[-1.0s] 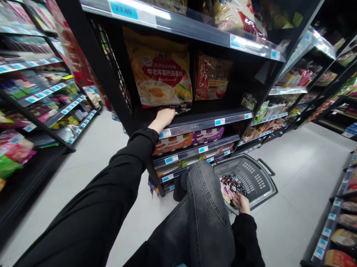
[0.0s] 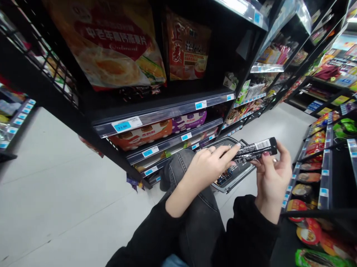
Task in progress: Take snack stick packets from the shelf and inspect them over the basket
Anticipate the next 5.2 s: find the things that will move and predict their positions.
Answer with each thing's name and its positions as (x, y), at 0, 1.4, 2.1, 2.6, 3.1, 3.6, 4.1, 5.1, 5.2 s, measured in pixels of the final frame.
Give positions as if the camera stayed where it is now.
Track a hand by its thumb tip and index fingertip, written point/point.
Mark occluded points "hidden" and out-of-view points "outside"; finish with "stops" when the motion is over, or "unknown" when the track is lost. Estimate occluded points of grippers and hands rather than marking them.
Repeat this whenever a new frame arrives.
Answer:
bunch of black snack stick packets: (249, 151) (227, 171) (256, 162) (259, 166) (268, 177) (261, 169) (237, 153) (228, 162) (230, 167)
left hand: (234, 162)/(236, 146) (233, 160)/(227, 163) (237, 169)/(242, 168) (234, 173)/(240, 161) (249, 181)/(244, 175) (246, 174)/(245, 172) (223, 147)/(207, 139) (234, 165)/(234, 167) (238, 172)/(237, 172)
right hand: (264, 153)/(275, 143) (238, 155)/(239, 148) (272, 154)/(273, 149) (284, 157)/(289, 160) (292, 165)/(299, 165) (283, 157)/(288, 155) (257, 158)/(260, 152) (239, 149)/(239, 147) (247, 148)/(245, 150)

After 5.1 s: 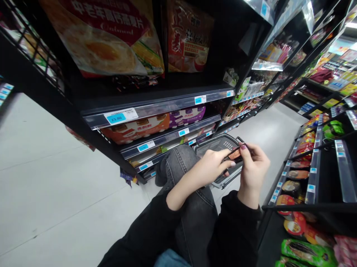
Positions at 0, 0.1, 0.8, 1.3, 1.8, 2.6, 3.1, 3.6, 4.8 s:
bunch of black snack stick packets: (229, 159) (230, 163) (225, 163) (237, 161) (236, 154) (241, 157) (243, 158) (252, 183) hidden
left hand: (235, 162)/(235, 164) (239, 169)/(237, 169) (212, 186)/(222, 177) (216, 171)/(219, 158) (216, 163)/(218, 150) (222, 168)/(216, 164) (209, 160)/(208, 157) (257, 193)/(245, 182) (182, 122)/(183, 118)
right hand: (241, 146)/(240, 143) (249, 145)/(247, 147) (253, 145)/(252, 146) (289, 167)/(262, 158) (253, 151)/(265, 142) (262, 149)/(276, 143) (271, 159)/(281, 160) (289, 167)/(274, 150) unknown

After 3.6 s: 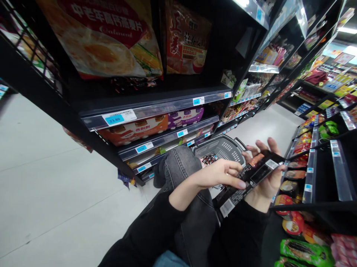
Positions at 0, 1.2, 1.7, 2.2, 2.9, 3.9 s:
bunch of black snack stick packets: hidden hidden hidden (132, 81) (150, 86) (242, 156)
left hand: (253, 192)/(242, 181) (180, 123)/(181, 120) (139, 94)/(135, 86) (134, 89)/(136, 84) (148, 92)/(143, 94) (240, 164)/(242, 151)

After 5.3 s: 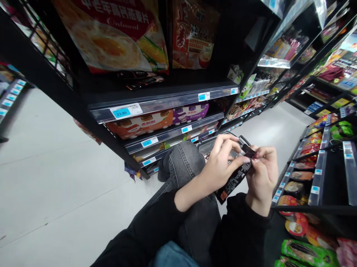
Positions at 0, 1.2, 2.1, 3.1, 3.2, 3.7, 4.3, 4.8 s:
bunch of black snack stick packets: (235, 175) (262, 159) (282, 177) (260, 157) (254, 152) (226, 144) (214, 134) (236, 153)
left hand: (247, 157)/(240, 155) (248, 162)/(247, 158) (272, 200)/(266, 173) (244, 161)/(236, 148) (236, 150)/(226, 139) (205, 122)/(210, 128) (227, 137)/(221, 128) (239, 165)/(239, 157)
right hand: (250, 158)/(254, 160) (272, 151)/(279, 145) (302, 164)/(305, 166) (300, 155)/(278, 154) (290, 153)/(273, 152) (250, 154)/(249, 154) (227, 154)/(225, 157) (250, 147)/(251, 143)

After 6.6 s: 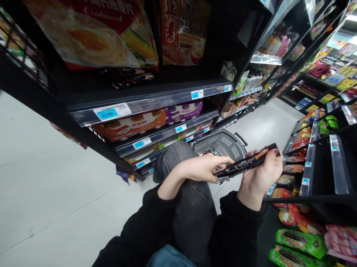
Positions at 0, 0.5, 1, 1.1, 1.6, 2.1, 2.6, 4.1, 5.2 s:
bunch of black snack stick packets: (244, 162) (254, 176) (248, 149) (250, 155) (246, 156) (244, 157) (243, 156) (247, 136) (242, 165)
left hand: (217, 180)/(236, 168) (234, 192)/(229, 183) (237, 172)/(227, 169) (236, 176)/(225, 173) (241, 180)/(233, 181) (246, 172)/(234, 179) (232, 186)/(230, 180) (225, 153)/(227, 148) (218, 183)/(211, 183)
right hand: (275, 148)/(268, 154) (310, 161)/(273, 158) (245, 145)/(246, 140) (250, 145)/(250, 142) (259, 140)/(248, 139) (252, 141)/(248, 139) (251, 141)/(247, 138) (238, 142)/(236, 137) (264, 149)/(263, 154)

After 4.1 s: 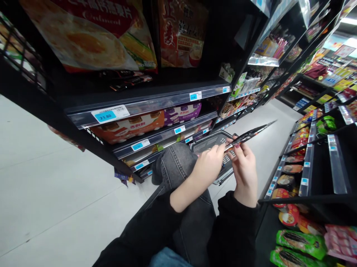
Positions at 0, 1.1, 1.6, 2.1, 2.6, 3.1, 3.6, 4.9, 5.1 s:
bunch of black snack stick packets: (244, 137) (239, 166) hidden hidden hidden hidden hidden hidden hidden
bunch of black snack stick packets: hidden hidden (122, 77) (127, 77) (224, 132) (238, 149) (233, 150) (222, 169) (221, 164)
left hand: (223, 154)/(225, 149) (216, 184)/(209, 184) (139, 92)/(132, 84) (130, 78)/(134, 83) (210, 146)/(208, 130) (218, 152)/(222, 145) (231, 156)/(232, 148) (226, 148)/(222, 152) (230, 148)/(222, 149)
right hand: (235, 143)/(233, 138) (261, 150)/(260, 154) unknown

